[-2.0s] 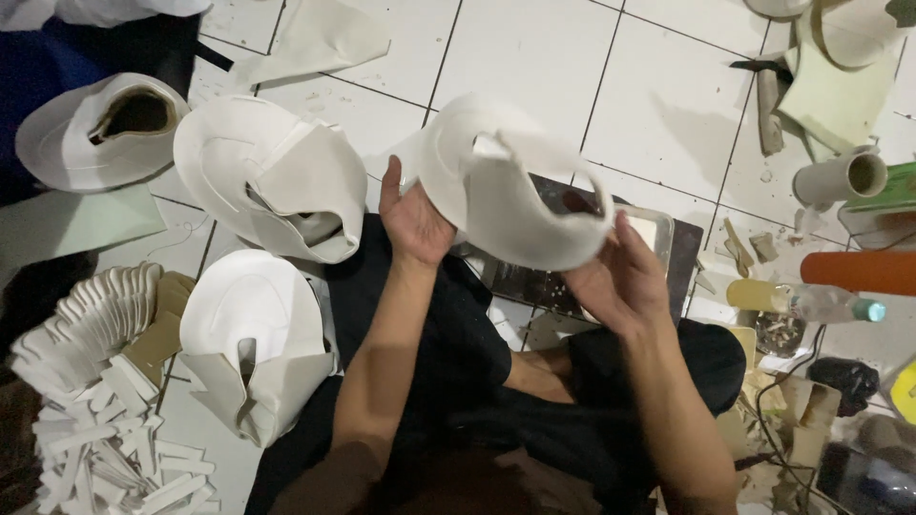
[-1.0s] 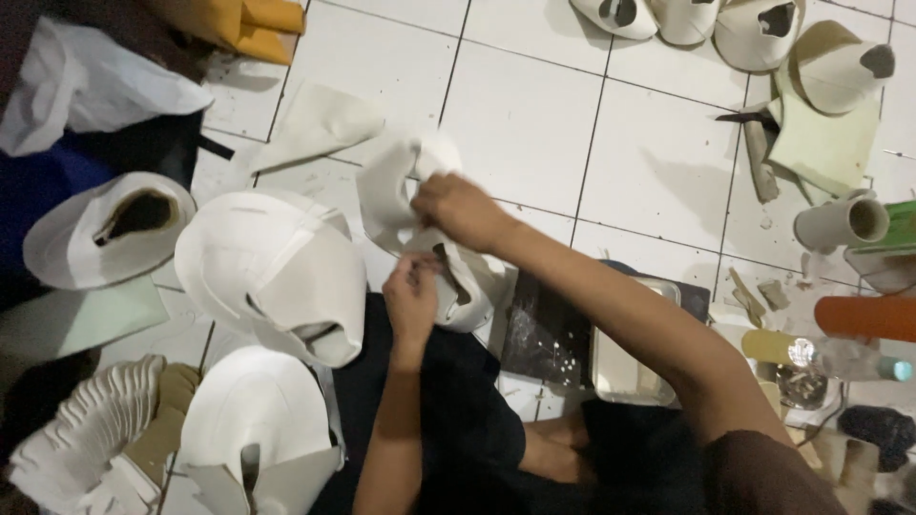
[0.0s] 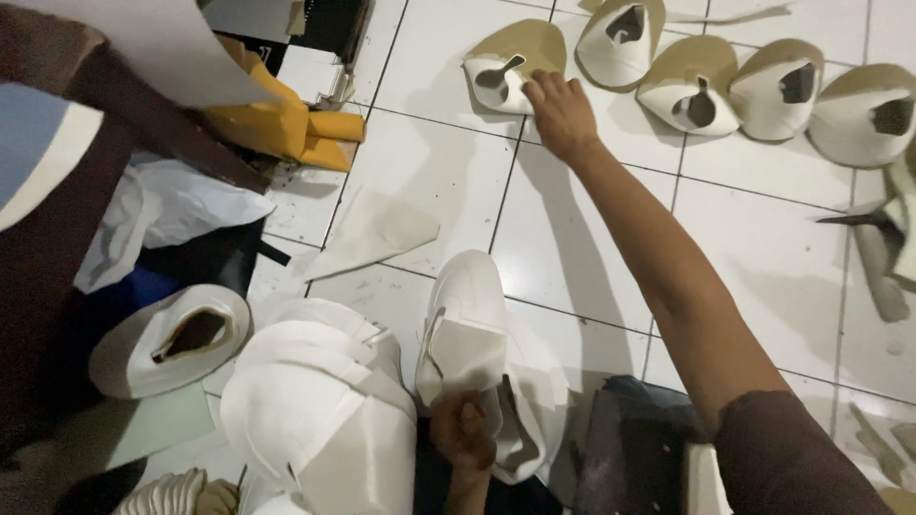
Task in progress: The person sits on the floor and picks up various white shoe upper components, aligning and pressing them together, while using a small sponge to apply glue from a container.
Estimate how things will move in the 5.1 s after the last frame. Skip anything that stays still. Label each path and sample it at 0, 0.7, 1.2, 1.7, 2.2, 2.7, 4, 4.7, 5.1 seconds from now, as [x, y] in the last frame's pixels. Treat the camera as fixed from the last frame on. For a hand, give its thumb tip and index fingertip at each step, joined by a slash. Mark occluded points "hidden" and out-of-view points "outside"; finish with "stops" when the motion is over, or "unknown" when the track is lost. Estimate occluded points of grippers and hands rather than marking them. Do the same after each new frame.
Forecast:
white shoe upper: [462, 332] [469, 338] [471, 300] [471, 300] [471, 300] [471, 300] [496, 367] [341, 446] [341, 446]
white shoe upper: [530, 408] [530, 408] [530, 408] [530, 408] [530, 408] [530, 408] [530, 408] [512, 381] [512, 496]
white shoe upper with tan lining: [512, 69] [559, 97] outside outside outside outside outside outside [526, 408]
left hand: [465, 405]/[482, 409] [485, 420]/[490, 407] outside/[552, 453] outside outside outside/[589, 490] [480, 384]/[481, 373] [514, 389]/[537, 370] [504, 484]/[512, 485]
right hand: [544, 110]/[525, 86] [591, 100]/[586, 86] outside/[795, 415] outside outside outside outside outside [548, 454]/[531, 447]

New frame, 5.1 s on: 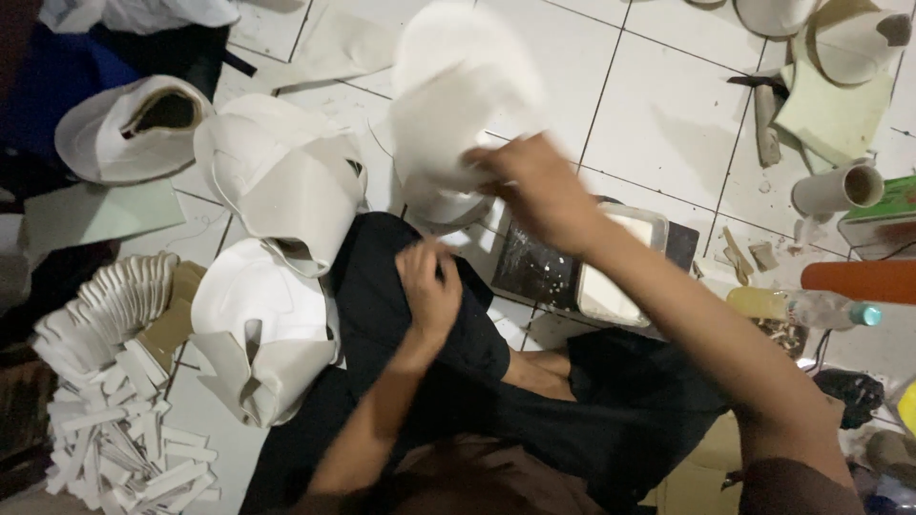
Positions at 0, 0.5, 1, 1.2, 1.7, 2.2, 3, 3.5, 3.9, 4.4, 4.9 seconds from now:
white shoe upper with tan lining: [461, 103] [446, 165] [462, 170] [462, 170] [462, 170] [462, 170] [462, 170] [462, 170] hidden hidden hidden
white shoe upper with tan lining: outside outside outside outside outside [552, 277] [575, 390] [542, 298] [471, 176] [469, 168] [469, 168]
left hand: [444, 259]/[450, 256] [484, 294]/[493, 302] [449, 275]/[442, 272] [426, 295]/[439, 284] [496, 177]/[386, 128] [520, 312]/[497, 242] [515, 373]/[520, 361] [428, 270]/[480, 243] [439, 111]/[416, 106] [407, 137]/[387, 124] [397, 129]/[392, 122]
right hand: [480, 182]/[465, 158] [454, 215]/[430, 189] outside outside outside [566, 317]/[570, 286] [709, 385]/[645, 361] [622, 350]/[600, 330] [518, 241]/[503, 228] [591, 182]/[590, 152] [636, 35]/[636, 19]

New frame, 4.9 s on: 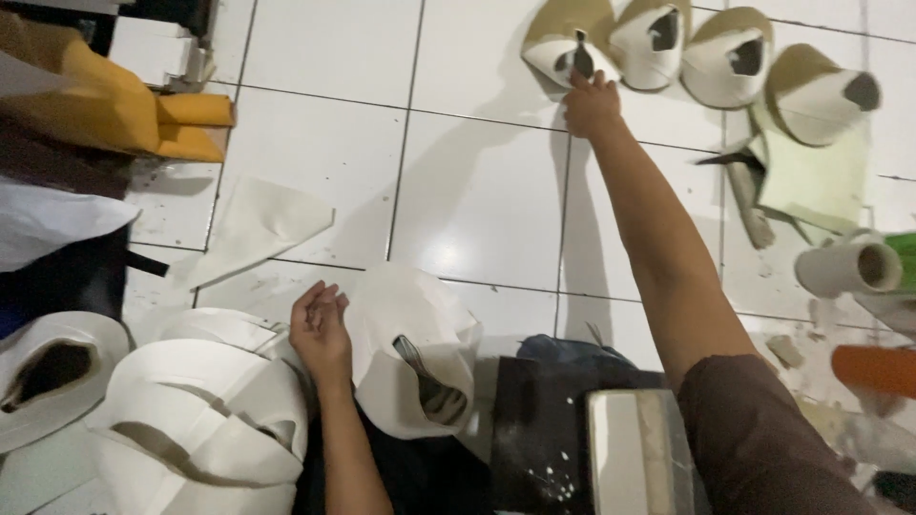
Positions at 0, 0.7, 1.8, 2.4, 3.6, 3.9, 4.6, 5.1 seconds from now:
white shoe upper with tan lining: [570, 46] [487, 255] [487, 255] [477, 239] outside stops
white shoe upper with tan lining: [651, 43] [637, 68] [673, 335] stops
white shoe upper with tan lining: [820, 94] [820, 94] [820, 94] [782, 147] outside outside outside outside
left hand: [327, 295]/[322, 286] [319, 301]/[318, 290] [307, 306]/[303, 297] [514, 309]/[514, 275] outside outside outside [333, 477]/[405, 420]
right hand: [570, 117]/[566, 99] [639, 104]/[629, 103] [742, 158]/[760, 144] [826, 179]/[825, 157] outside outside [653, 470]/[598, 452] [570, 510]/[547, 509]

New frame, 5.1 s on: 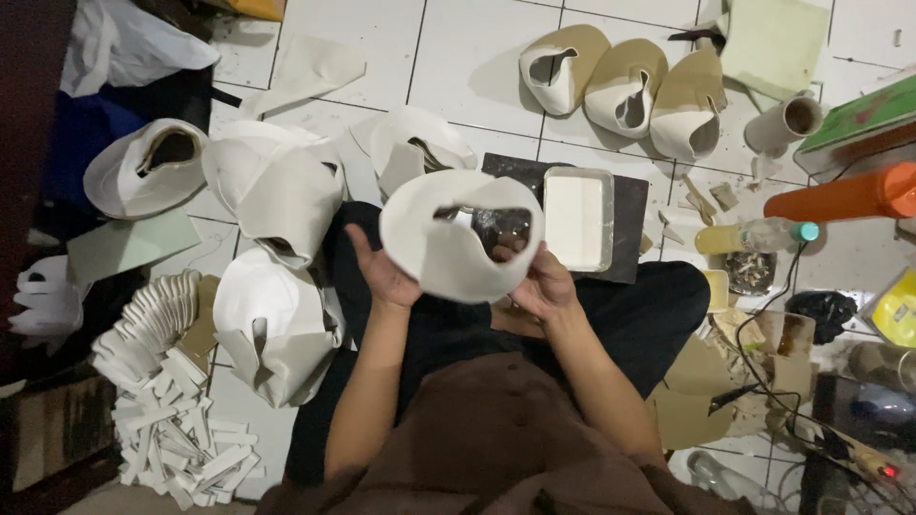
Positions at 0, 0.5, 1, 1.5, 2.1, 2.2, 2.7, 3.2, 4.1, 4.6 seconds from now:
white shoe upper with tan lining: [561, 69] [561, 69] [555, 45] [565, 71] [485, 260] [489, 258] [472, 244] [438, 141] [457, 88] [457, 88]
white shoe upper with tan lining: [625, 89] [625, 89] [625, 89] [625, 89] [625, 89] [625, 89] [625, 89] [625, 89] [638, 12] [538, 143]
white shoe upper with tan lining: [461, 235] [420, 163] [431, 127] [431, 127] [431, 127] [431, 127] [431, 127] hidden hidden hidden
left hand: [350, 230]/[411, 200] [393, 132]/[361, 124] [387, 217]/[381, 195] [473, 167]/[491, 107] [417, 194]/[453, 193] [434, 200]/[463, 193] [413, 211]/[430, 218] [398, 131]/[379, 116] [430, 150]/[416, 121] [467, 170]/[471, 129]
right hand: [538, 243]/[520, 241] [450, 229]/[473, 201] [533, 109]/[529, 100] [605, 144]/[585, 116] [545, 227]/[534, 234] [550, 222]/[527, 222] [572, 227]/[527, 226] [471, 211]/[470, 201] [657, 38]/[665, 32] [527, 227]/[588, 148]

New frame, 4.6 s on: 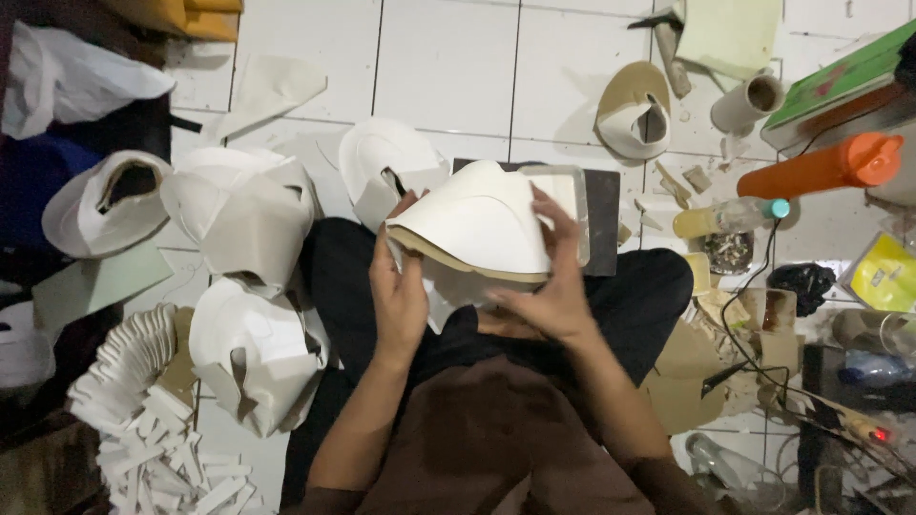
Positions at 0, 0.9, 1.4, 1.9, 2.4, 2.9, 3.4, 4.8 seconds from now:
white shoe upper with tan lining: [472, 232] [471, 293] [455, 236] [390, 192] [395, 153] [395, 153] [395, 153] hidden
white shoe upper with tan lining: [634, 112] [634, 112] [634, 112] [634, 112] [637, 79] [496, 202] [491, 280] [417, 173]
left hand: [412, 242]/[411, 197] [423, 279]/[431, 261] [395, 209]/[403, 191] [360, 151]/[329, 144] [344, 181]/[326, 160] [424, 200]/[430, 153] [461, 213]/[481, 198] [357, 156]/[355, 151]
right hand: [484, 296]/[538, 206] [616, 236]/[572, 253] [545, 245]/[519, 245] [472, 236]/[501, 200] [656, 95]/[658, 77] [585, 242]/[580, 146] [552, 279]/[531, 268] [460, 228]/[433, 223]

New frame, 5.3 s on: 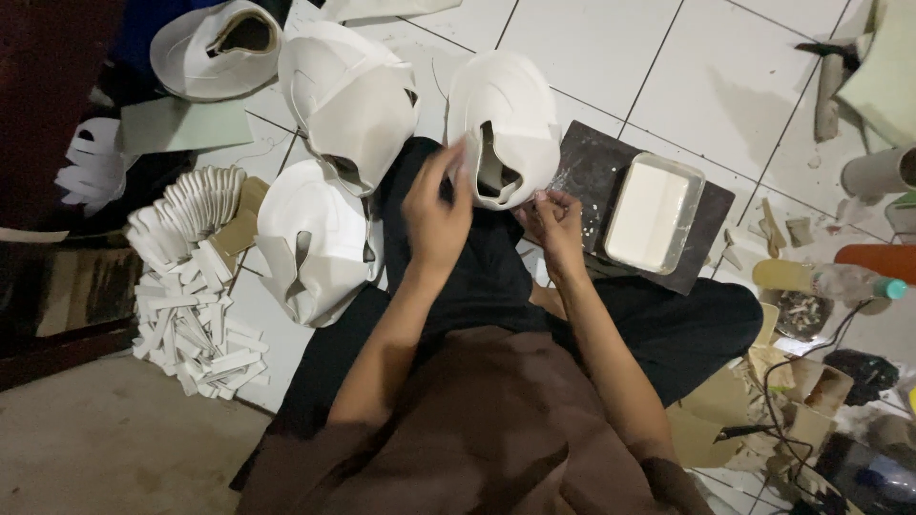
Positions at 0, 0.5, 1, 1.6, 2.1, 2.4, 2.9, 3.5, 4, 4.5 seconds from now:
flat tan lining piece: [736, 447] [736, 447] [736, 447] [736, 447] [742, 451] [764, 454] [764, 454] [763, 424] [755, 424] [755, 424]
left hand: [461, 169]/[461, 146] [281, 251]/[229, 233] [420, 227]/[418, 257] [533, 248]/[536, 241] [530, 246]/[528, 241] [537, 244]/[532, 238] [583, 272]/[581, 270] [595, 280]/[595, 276] [585, 274]/[583, 272] [592, 278]/[593, 278]
right hand: [542, 196]/[551, 194] [668, 315]/[693, 309] [794, 464]/[799, 451] [728, 413]/[756, 416] [689, 446]/[733, 460] [741, 478]/[753, 477] [745, 477]/[749, 474] [743, 428]/[771, 426] [728, 418]/[751, 422] [731, 381]/[776, 399]

